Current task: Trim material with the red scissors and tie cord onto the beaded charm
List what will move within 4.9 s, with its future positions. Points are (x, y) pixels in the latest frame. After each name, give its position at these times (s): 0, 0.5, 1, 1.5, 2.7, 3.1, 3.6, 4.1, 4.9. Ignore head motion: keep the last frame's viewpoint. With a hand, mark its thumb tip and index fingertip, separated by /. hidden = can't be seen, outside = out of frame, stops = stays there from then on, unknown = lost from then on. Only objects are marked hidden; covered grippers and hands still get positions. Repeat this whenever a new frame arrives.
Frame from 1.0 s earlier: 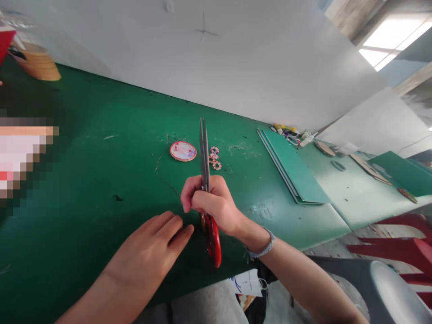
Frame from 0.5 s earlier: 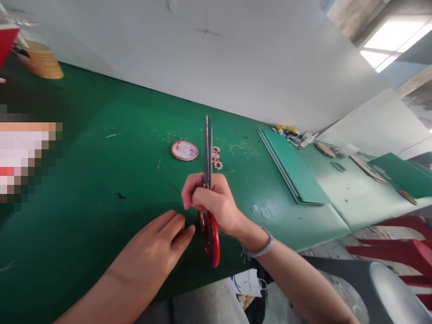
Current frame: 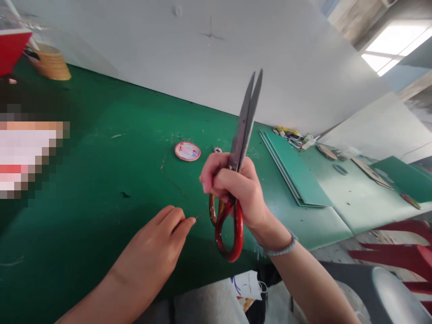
red-handled scissors: (236, 171) (220, 174) (208, 176) (218, 173) (208, 168) (207, 173) (199, 180) (231, 173) (245, 172)
thin cord: (182, 195) (181, 194) (181, 194) (181, 190) (178, 189) (178, 190) (177, 189) (204, 212) (202, 212)
left hand: (177, 230)/(193, 220) (184, 217)/(189, 222) (165, 228)/(188, 221) (162, 223)/(183, 214) (165, 225)/(182, 216) (164, 225)/(183, 217) (165, 225)/(183, 218) (157, 231)/(179, 220) (149, 228)/(169, 216)
right hand: (210, 181)/(208, 193) (203, 177)/(202, 183) (193, 180)/(191, 186) (203, 173)/(207, 176) (188, 174)/(188, 181) (190, 175)/(189, 182) (183, 182)/(181, 191) (219, 175)/(217, 181) (234, 174)/(233, 177)

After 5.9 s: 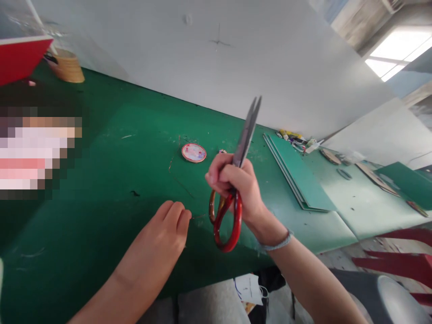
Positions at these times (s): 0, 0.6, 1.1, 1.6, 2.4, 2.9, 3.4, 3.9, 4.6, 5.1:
red-handled scissors: (236, 175) (210, 183) (202, 179) (199, 182) (220, 175) (220, 175) (253, 176) (269, 174) (274, 189) (268, 194)
thin cord: (188, 191) (180, 183) (179, 184) (177, 184) (189, 188) (194, 193) (215, 218) (211, 217) hidden hidden
left hand: (169, 229)/(182, 223) (170, 227)/(182, 222) (175, 223)/(186, 218) (177, 222)/(187, 219) (176, 226)/(189, 218) (180, 222)/(196, 212) (178, 223)/(197, 210) (174, 221)/(196, 212) (175, 218)/(188, 221) (192, 224)/(202, 220)
right hand: (218, 177)/(219, 184) (193, 188)/(191, 196) (190, 183)/(188, 191) (189, 183)/(187, 192) (204, 177)/(202, 183) (206, 176)/(204, 183) (240, 177)/(240, 181) (256, 174)/(256, 176) (261, 183)/(265, 186) (224, 229)/(226, 208)

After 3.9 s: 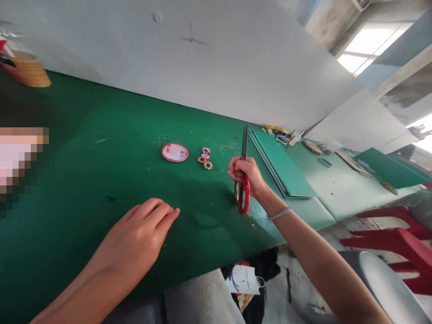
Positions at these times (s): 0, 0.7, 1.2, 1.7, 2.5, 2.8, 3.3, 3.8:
red-handled scissors: (244, 168) (254, 183) (249, 189) stops
thin cord: (192, 216) hidden hidden (193, 225) (204, 223) (201, 223) (201, 219) (198, 214)
left hand: (153, 224)/(178, 213) (153, 221)/(169, 223) (165, 225)/(181, 220) (150, 228)/(175, 230) (193, 227)/(202, 220) (181, 222)/(194, 227) (162, 220)/(187, 225) (148, 212)/(174, 218)
right hand: (234, 169)/(234, 172) (243, 178)/(248, 181) (204, 226)/(205, 206) (208, 234)/(213, 230) (212, 228)/(214, 231) (212, 228)/(219, 233) (221, 224)/(228, 230) (229, 216)/(235, 222)

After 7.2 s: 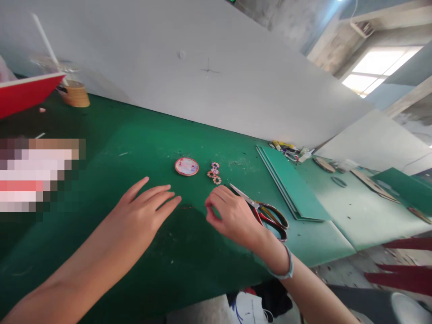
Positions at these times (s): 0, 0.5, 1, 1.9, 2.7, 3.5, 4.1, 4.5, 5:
red-handled scissors: (258, 207) (258, 207) (258, 207) (258, 207) (261, 198) (272, 184) (256, 188) (265, 181) (245, 179)
thin cord: (193, 207) (206, 208) (204, 201) (212, 203) (219, 200) (218, 203) (224, 205) hidden hidden
left hand: (156, 216)/(182, 207) (167, 217)/(188, 215) (173, 199)/(185, 198) (192, 208)/(192, 210) (194, 207)/(195, 210) (193, 207)/(194, 210) (194, 206)/(196, 211) (192, 207)/(193, 212) (199, 207)/(201, 210)
right hand: (212, 206)/(209, 210) (228, 206)/(222, 213) (225, 203)/(221, 206) (229, 203)/(223, 190) (251, 188)/(247, 187) (268, 164)/(259, 177) (247, 169)/(244, 183) (255, 158)/(250, 174) (233, 163)/(230, 176)

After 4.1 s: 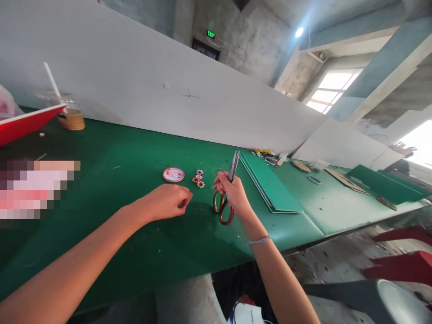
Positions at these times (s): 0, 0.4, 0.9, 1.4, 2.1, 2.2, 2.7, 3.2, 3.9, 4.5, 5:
red-handled scissors: (228, 186) (232, 179) (220, 181) (221, 176) (217, 183) (214, 184) (217, 176) (219, 184) (215, 189) (241, 172) (233, 183)
left hand: (179, 207)/(180, 210) (177, 208)/(178, 212) (183, 208)/(186, 210) (183, 207)/(185, 213) (183, 207)/(185, 213) (182, 207)/(185, 213) (183, 207)/(186, 212) (183, 207)/(186, 213) (184, 207)/(189, 208) (191, 201)/(189, 207) (188, 201)/(188, 205)
right hand: (218, 171)/(217, 183) (220, 162)/(220, 175) (208, 167)/(207, 178) (207, 160)/(208, 172) (205, 164)/(206, 176) (201, 167)/(202, 179) (199, 164)/(201, 177) (205, 172)/(205, 183) (202, 177)/(201, 189) (229, 157)/(227, 168) (220, 167)/(219, 180)

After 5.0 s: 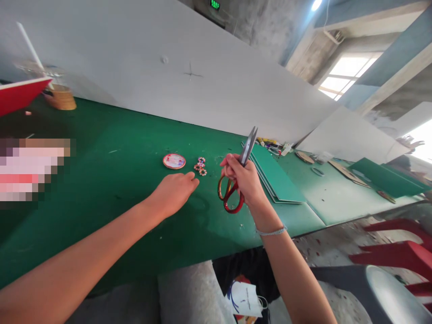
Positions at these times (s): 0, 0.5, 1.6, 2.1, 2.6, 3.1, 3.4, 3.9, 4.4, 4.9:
red-handled scissors: (240, 170) (226, 168) (246, 163) (225, 161) (221, 165) (232, 154) (227, 164) (222, 164) (221, 159) (220, 163)
left hand: (189, 188)/(189, 192) (188, 188)/(189, 192) (195, 192)/(193, 195) (194, 192)/(193, 197) (196, 188)/(197, 193) (196, 191)/(198, 195) stops
right hand: (226, 153)/(223, 166) (211, 154)/(210, 166) (231, 147)/(229, 162) (212, 150)/(211, 162) (204, 156)/(206, 168) (218, 141)/(219, 152) (212, 153)/(212, 164) (209, 149)/(211, 161) (207, 144)/(209, 157) (207, 144)/(210, 158)

